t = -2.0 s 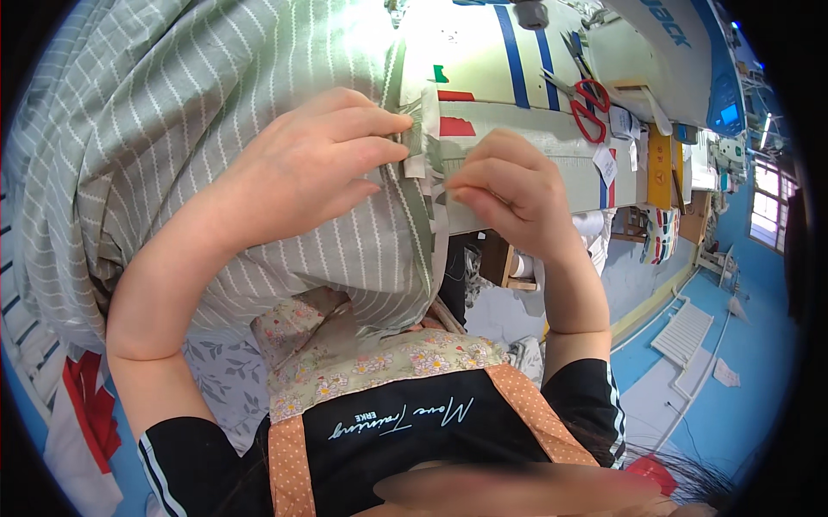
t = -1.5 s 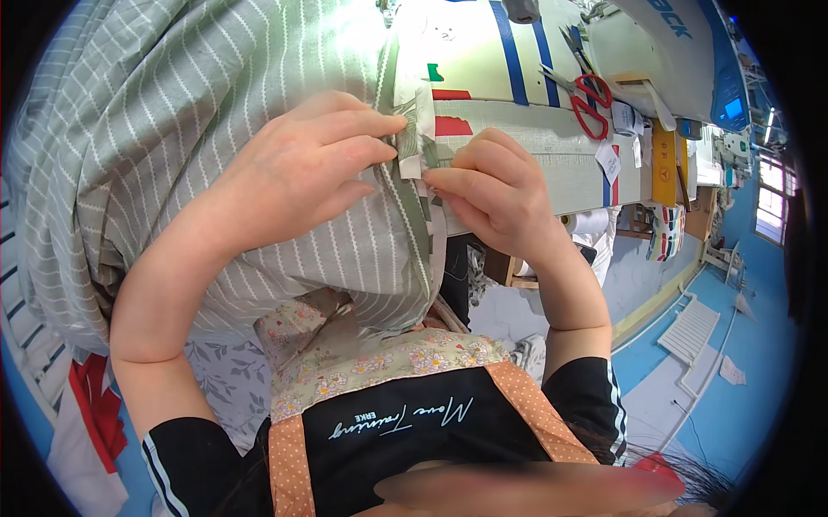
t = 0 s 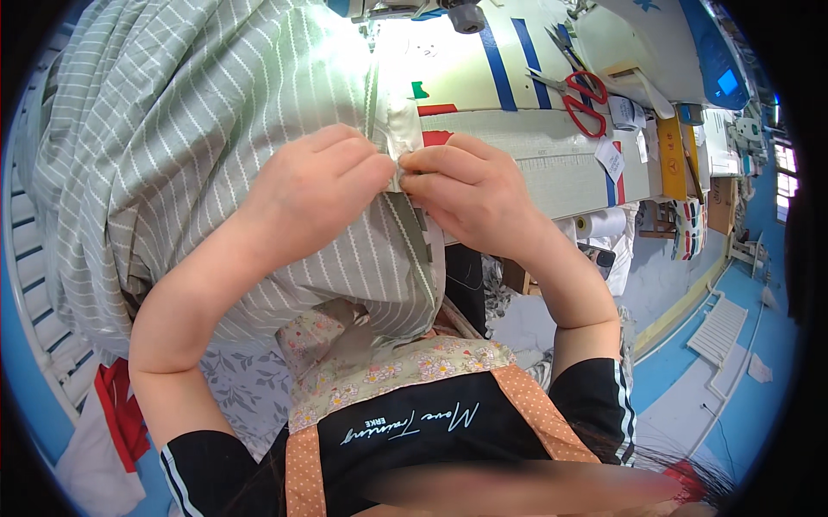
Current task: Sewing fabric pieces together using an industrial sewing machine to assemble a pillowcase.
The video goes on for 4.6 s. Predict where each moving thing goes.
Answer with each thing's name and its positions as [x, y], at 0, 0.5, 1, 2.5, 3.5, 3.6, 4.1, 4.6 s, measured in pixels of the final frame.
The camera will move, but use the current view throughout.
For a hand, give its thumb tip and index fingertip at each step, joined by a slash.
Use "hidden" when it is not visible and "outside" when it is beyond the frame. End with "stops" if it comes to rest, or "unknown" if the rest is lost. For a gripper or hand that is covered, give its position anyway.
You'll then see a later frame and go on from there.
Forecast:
red-handled scissors: [576, 94] [567, 92] [576, 87] [446, 158] [531, 97] [535, 94] [549, 97] [549, 97]
green fabric piping strip: [401, 150] [405, 155] [390, 155] [397, 136] [389, 161] [391, 164] [385, 161] [405, 150]
left hand: [369, 188]/[379, 175] [373, 187]/[378, 180] [369, 151]/[365, 140] [379, 137]/[376, 130] [335, 169]/[377, 144] [337, 168]/[382, 142] [345, 189]/[372, 168] [374, 155]/[392, 127]
right hand: [425, 198]/[409, 183] [587, 104]/[575, 73] [587, 99]/[573, 66] [460, 160]/[434, 137] [541, 109]/[528, 81] [550, 107]/[539, 81] [407, 200]/[398, 181] [430, 164]/[425, 163]

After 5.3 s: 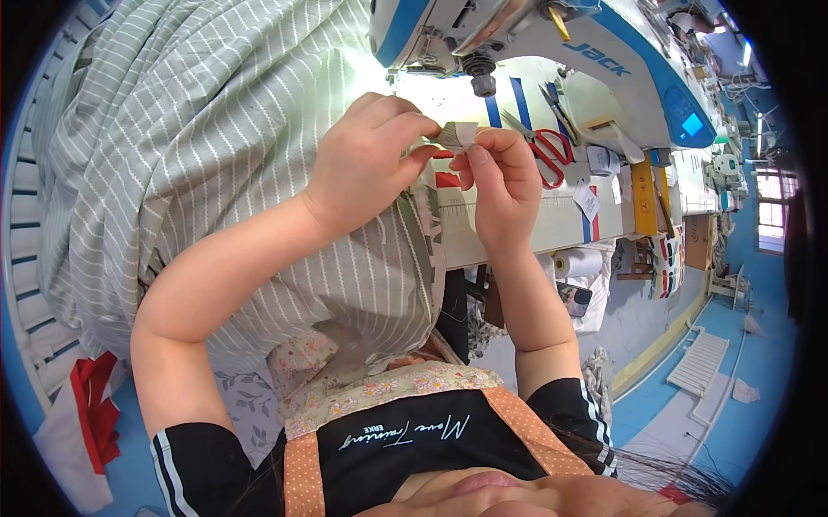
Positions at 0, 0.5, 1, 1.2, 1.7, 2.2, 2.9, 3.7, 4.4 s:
red-handled scissors: [542, 149] [542, 149] [542, 149] [542, 149] [542, 149] [534, 145] [475, 172] [469, 177] [486, 166]
green fabric piping strip: [455, 134] [452, 133] [450, 134] [448, 132] [441, 129] [433, 116] hidden hidden [431, 138]
left hand: [421, 151]/[425, 133] [427, 150]/[428, 139] [427, 146]/[425, 139] [426, 145]/[425, 140] [427, 135]/[423, 138] [427, 120]/[426, 127] [426, 123]/[430, 126] [430, 131]/[430, 132] [431, 139]/[430, 139]
right hand: [472, 149]/[468, 143] [446, 145]/[450, 127] [452, 137]/[465, 124] [453, 135]/[467, 116] [520, 138]/[521, 115] [560, 163]/[547, 132] [451, 178]/[464, 148] [445, 179]/[458, 156] [459, 167]/[475, 141]

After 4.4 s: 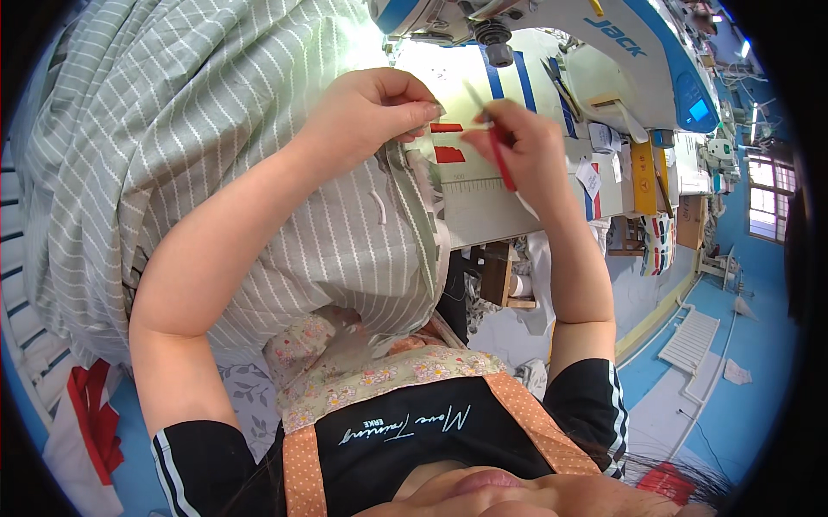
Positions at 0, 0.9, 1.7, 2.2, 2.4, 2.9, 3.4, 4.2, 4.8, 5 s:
red-handled scissors: [495, 142] [556, 75] stops
green fabric piping strip: [433, 111] [430, 158] [411, 168] [413, 160] [413, 162] [413, 158] [413, 164] [409, 156] stops
left hand: [435, 112]/[432, 113] [417, 157]/[420, 149] [383, 190]/[399, 174] [372, 186]/[397, 165] [374, 186]/[398, 168] [377, 186]/[400, 168] [377, 184]/[398, 166] [383, 170]/[396, 160] [375, 171]/[390, 161] [377, 173]/[392, 162]
right hand: [462, 142]/[478, 116] [475, 123]/[472, 103] [424, 178]/[412, 162] [437, 162]/[430, 149] [437, 163]/[428, 149] [438, 162]/[429, 148] [436, 168]/[421, 154] [436, 175]/[418, 167] [437, 173]/[422, 165] [445, 173]/[431, 166]

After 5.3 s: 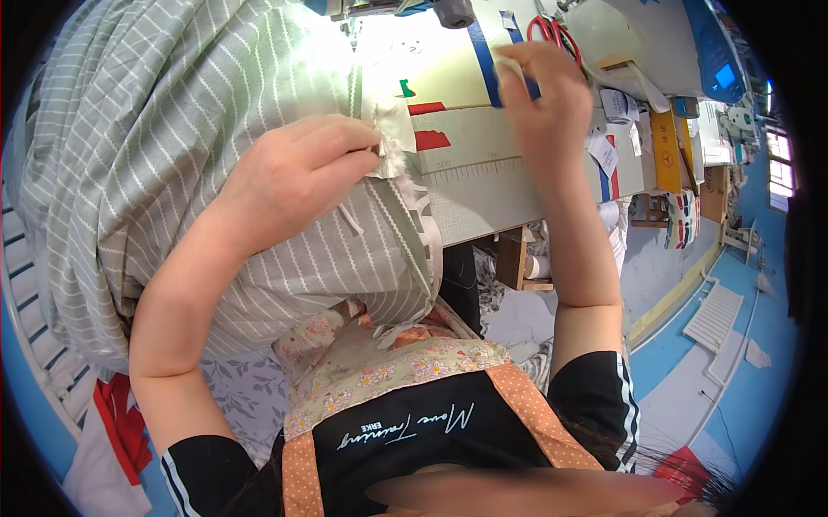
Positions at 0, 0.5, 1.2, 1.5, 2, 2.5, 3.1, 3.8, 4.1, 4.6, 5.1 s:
red-handled scissors: [549, 31] [545, 34] [468, 153] [451, 148] [432, 148] [423, 148] [486, 120] [537, 55] stops
left hand: [352, 172]/[365, 161] [351, 176]/[376, 162] [353, 167]/[376, 151] [354, 167]/[378, 150] [355, 173]/[377, 163] [355, 172]/[375, 164] [354, 171]/[380, 161] [356, 167]/[375, 153] [353, 167]/[368, 153] stops
right hand: [503, 76]/[493, 61] [560, 50]/[556, 24] [485, 155]/[460, 126] [474, 157]/[450, 130] [462, 154]/[437, 130] [456, 152]/[435, 128] [494, 114]/[486, 83] [476, 94]/[478, 87] [405, 129]/[410, 122] stops

